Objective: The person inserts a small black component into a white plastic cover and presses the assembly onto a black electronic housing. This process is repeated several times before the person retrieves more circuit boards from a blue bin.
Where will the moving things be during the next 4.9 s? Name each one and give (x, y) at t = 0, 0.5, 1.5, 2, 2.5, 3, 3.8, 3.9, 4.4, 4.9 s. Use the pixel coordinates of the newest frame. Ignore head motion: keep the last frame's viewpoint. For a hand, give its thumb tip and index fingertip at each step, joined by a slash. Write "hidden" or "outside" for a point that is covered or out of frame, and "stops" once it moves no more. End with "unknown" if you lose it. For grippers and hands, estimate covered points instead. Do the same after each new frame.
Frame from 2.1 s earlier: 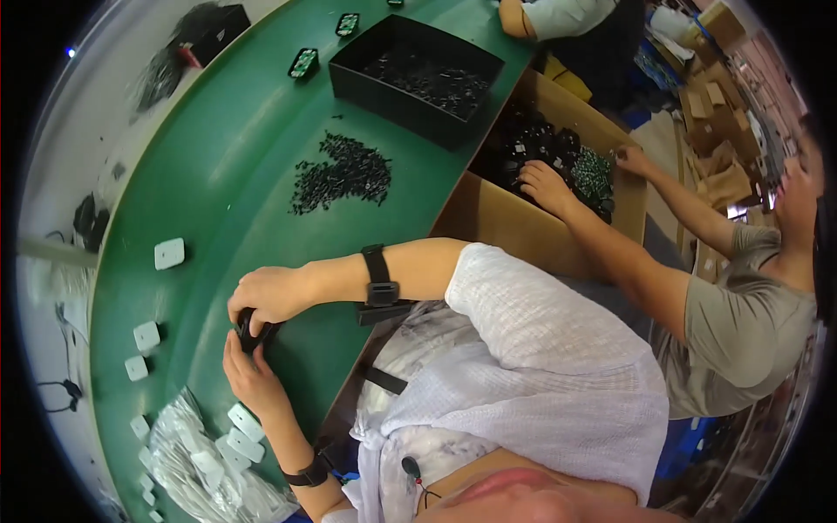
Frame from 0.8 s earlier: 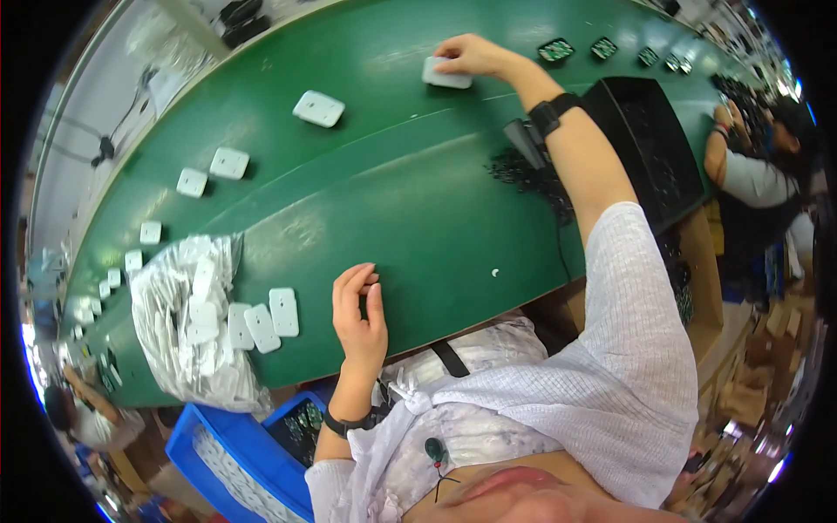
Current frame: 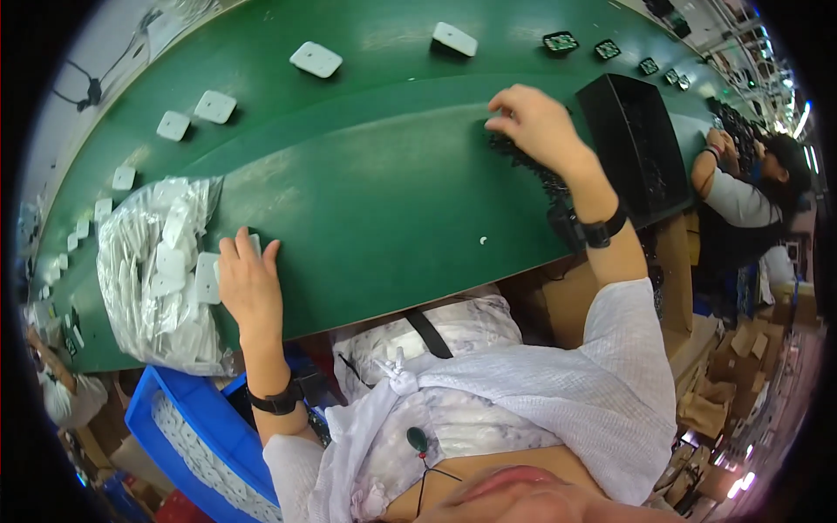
white plastic cover: (252, 248) (320, 207) (378, 180) (368, 162) (377, 160) (379, 165) (386, 169) (383, 167) (355, 194) (352, 194)
black electronic housing: (561, 43) (561, 43) (561, 43) (561, 43) (561, 43) (561, 43) (561, 43) (561, 43) (523, 44) (482, 43)
small black component: hidden hidden (378, 172) (377, 169) (377, 174) (379, 178) (378, 173) (373, 169) (353, 187) (351, 193)
left hand: (274, 243)/(241, 229) (316, 210)/(319, 193) (376, 181)/(376, 169) (367, 176)/(367, 160) (373, 177)/(377, 171) (370, 181)/(372, 177) (364, 179)/(370, 161) (352, 175)/(355, 156) (336, 170)/(345, 168) (363, 194)/(334, 167)
right hand: (491, 118)/(497, 105) (493, 132)/(493, 131) (388, 168)/(387, 163) (391, 170)/(396, 165) (388, 175)/(394, 171) (385, 180)/(395, 179) (386, 177)/(402, 167) (390, 170)/(399, 161) (510, 49)/(506, 28) (480, 49)/(498, 33)

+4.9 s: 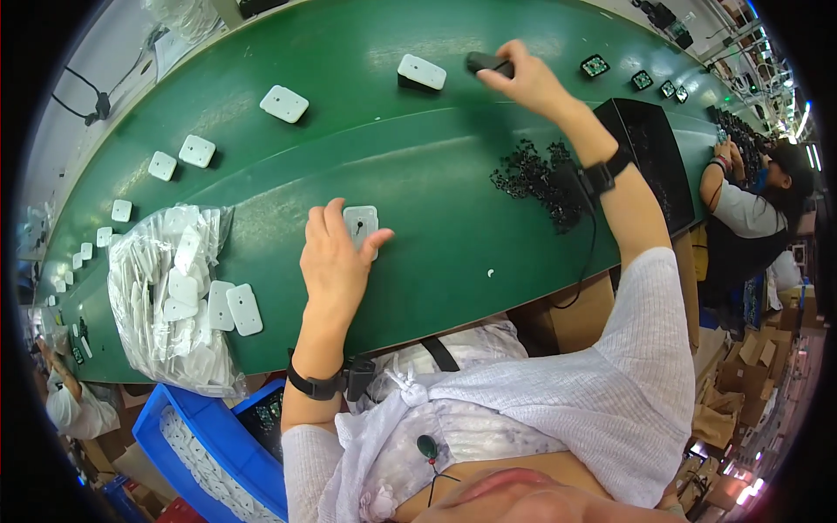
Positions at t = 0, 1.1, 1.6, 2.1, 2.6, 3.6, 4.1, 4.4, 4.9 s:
white plastic cover: (361, 229) hidden hidden (379, 224) (430, 142) (435, 82) stops
black electronic housing: (489, 65) (354, 250) (365, 241) (366, 217) (412, 138) (431, 93) stops
left hand: (372, 226)/(343, 200) (338, 269)/(348, 231) (348, 271)/(357, 233) (367, 236)/(353, 216) (404, 189)/(400, 176) (303, 447)/(303, 447) (357, 435)/(316, 449) (348, 422)/(299, 432) (349, 417)/(296, 438)
right hand: (487, 74)/(505, 57) (392, 242)/(361, 223) (397, 239)/(364, 222) (384, 218)/(368, 185) (427, 154)/(430, 102) outside (283, 412)/(268, 399) (304, 412)/(276, 400) (299, 423)/(284, 393)

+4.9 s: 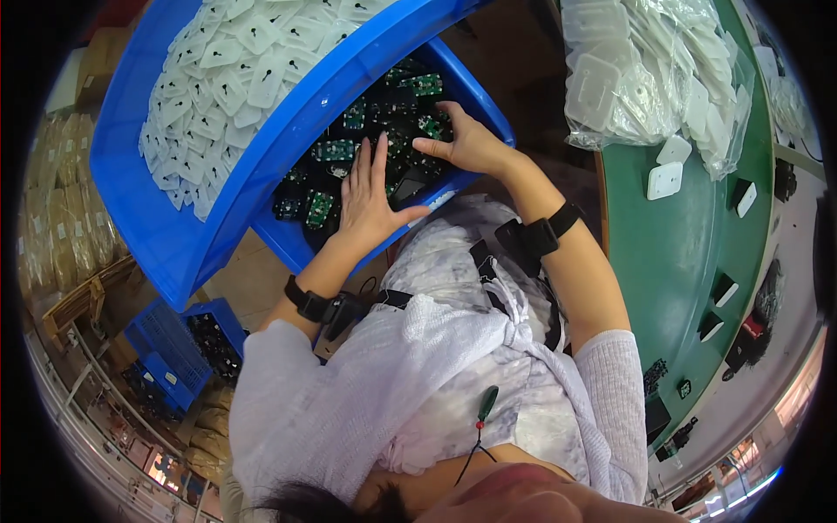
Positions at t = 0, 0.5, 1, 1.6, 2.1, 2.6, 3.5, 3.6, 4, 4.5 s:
bunch of black circuit board housings: (409, 146) (404, 141) (405, 127) (399, 120) (371, 139) (318, 173) (706, 267) (703, 266) (686, 263) (695, 288)
left hand: (422, 208)/(380, 134) (412, 185)/(368, 117) (425, 167)/(381, 97) (402, 118)/(374, 92) (362, 128)/(351, 102) (295, 203)/(290, 138) (716, 279)/(737, 252) (715, 281)/(736, 255) (712, 264)/(724, 245) (727, 274)/(733, 265)
right hand: (413, 143)/(435, 108) (410, 134)/(440, 87) (402, 139)/(412, 82) (393, 117)/(412, 83) (368, 141)/(395, 93) (325, 217)/(350, 118) (717, 287)/(730, 283) (711, 286)/(725, 286) (682, 295)/(706, 295) (675, 324)/(701, 327)

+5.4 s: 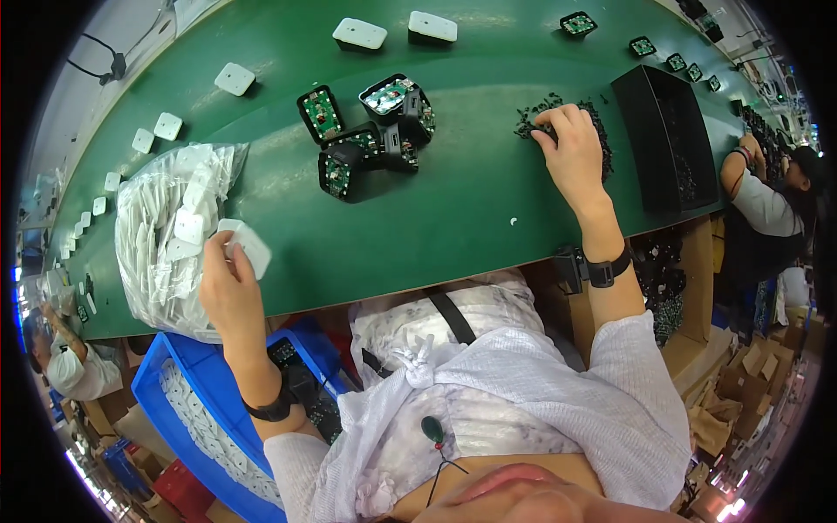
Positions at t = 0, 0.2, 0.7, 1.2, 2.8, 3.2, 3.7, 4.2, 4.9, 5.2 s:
white plastic cover: (246, 248) (347, 244) (440, 229) (429, 226) (421, 246) (326, 253) (338, 233) (401, 234) hidden hidden
small black component: hidden (536, 118) (440, 223) (424, 231) (406, 252) (315, 250) (327, 231) (394, 240) hidden hidden
black electronic housing: (337, 171) (337, 171) (337, 171) (337, 171) (337, 171) (339, 183) (450, 229) (454, 214) (407, 235) (408, 233)
left hand: (234, 247)/(228, 233) (324, 244)/(315, 217) (430, 230)/(434, 213) (414, 243)/(413, 231) (393, 262)/(398, 245) (298, 232)/(297, 227) (348, 262)/(311, 233) (373, 263)/(365, 226) (361, 276)/(373, 240) (363, 278)/(371, 239)
right hand: (539, 130)/(543, 118) (536, 127)/(540, 118) (448, 222)/(444, 194) (435, 228)/(435, 219) (413, 252)/(426, 240) (356, 177)/(320, 156) (451, 224)/(445, 199) (467, 238)/(450, 207) (423, 251)/(386, 233) (423, 246)/(386, 229)

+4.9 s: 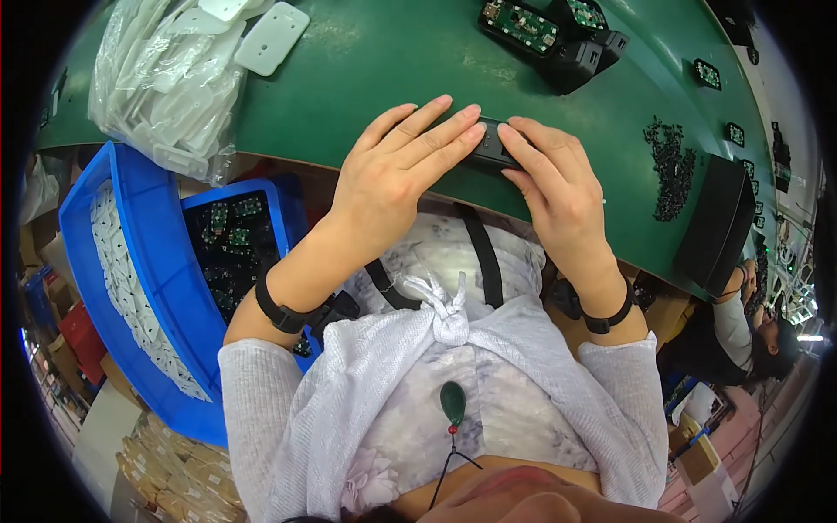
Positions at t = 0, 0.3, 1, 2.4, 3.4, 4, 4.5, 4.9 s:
white plastic cover: hidden hidden (503, 134) outside hidden hidden hidden hidden
black electronic housing: (492, 143) (490, 141) (497, 113) outside hidden hidden hidden hidden
white plastic cover: (272, 38) (272, 38) (272, 38) (281, 43) (524, 168) (516, 157) (518, 162) (510, 164)
small black component: hidden hidden hidden hidden hidden (603, 130) (525, 159) (512, 159)
left hand: (431, 158)/(475, 127) (430, 162)/(472, 125) (491, 153)/(480, 135) (272, 75)/(272, 31) (497, 156)/(514, 141) (496, 159)/(513, 147) (511, 166)/(518, 154) (497, 162)/(510, 152)
right hand: (514, 171)/(502, 130) (514, 166)/(502, 126) (532, 152)/(541, 100) outside (627, 131)/(632, 122) (610, 141)/(612, 128) (536, 161)/(538, 152) (515, 170)/(524, 161)

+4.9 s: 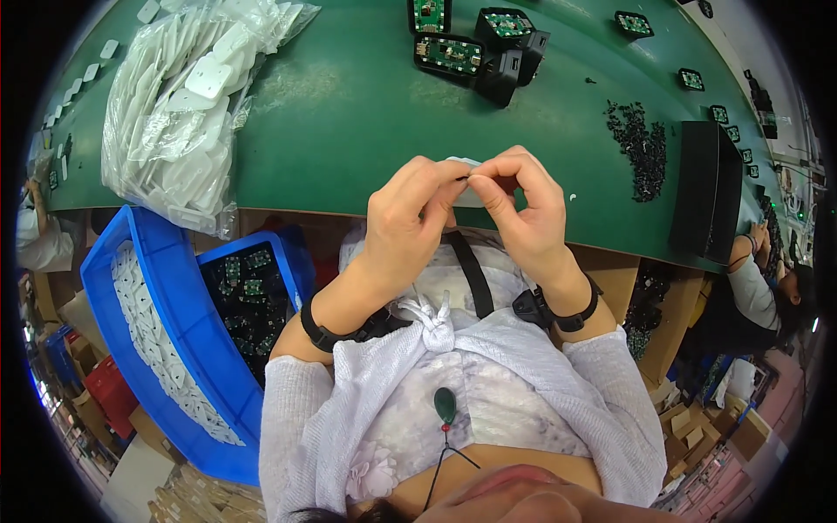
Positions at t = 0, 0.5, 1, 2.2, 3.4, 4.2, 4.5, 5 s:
white plastic cover: (464, 182) (469, 165) (459, 164) (398, 156) (449, 162) (474, 159) (481, 159) (529, 142)
small black component: (467, 177) (459, 174) (452, 175) (393, 148) hidden hidden hidden hidden
black electronic housing: (633, 25) (633, 25) (633, 25) (620, 19) (492, 161) (478, 157) (490, 125) (537, 99)
left hand: (456, 183)/(464, 171) (449, 184)/(456, 167) (449, 184)/(447, 180) (384, 125)/(386, 117) (415, 169)/(445, 128) (449, 182)/(461, 138) (461, 171)/(461, 154) (481, 178)/(482, 148)
right hand: (472, 186)/(478, 176) (474, 182)/(483, 177) (456, 183)/(473, 177) (614, 24)/(613, 1) (514, 180)/(502, 147) (502, 175)/(486, 142) (510, 173)/(508, 117) (527, 143)/(552, 96)

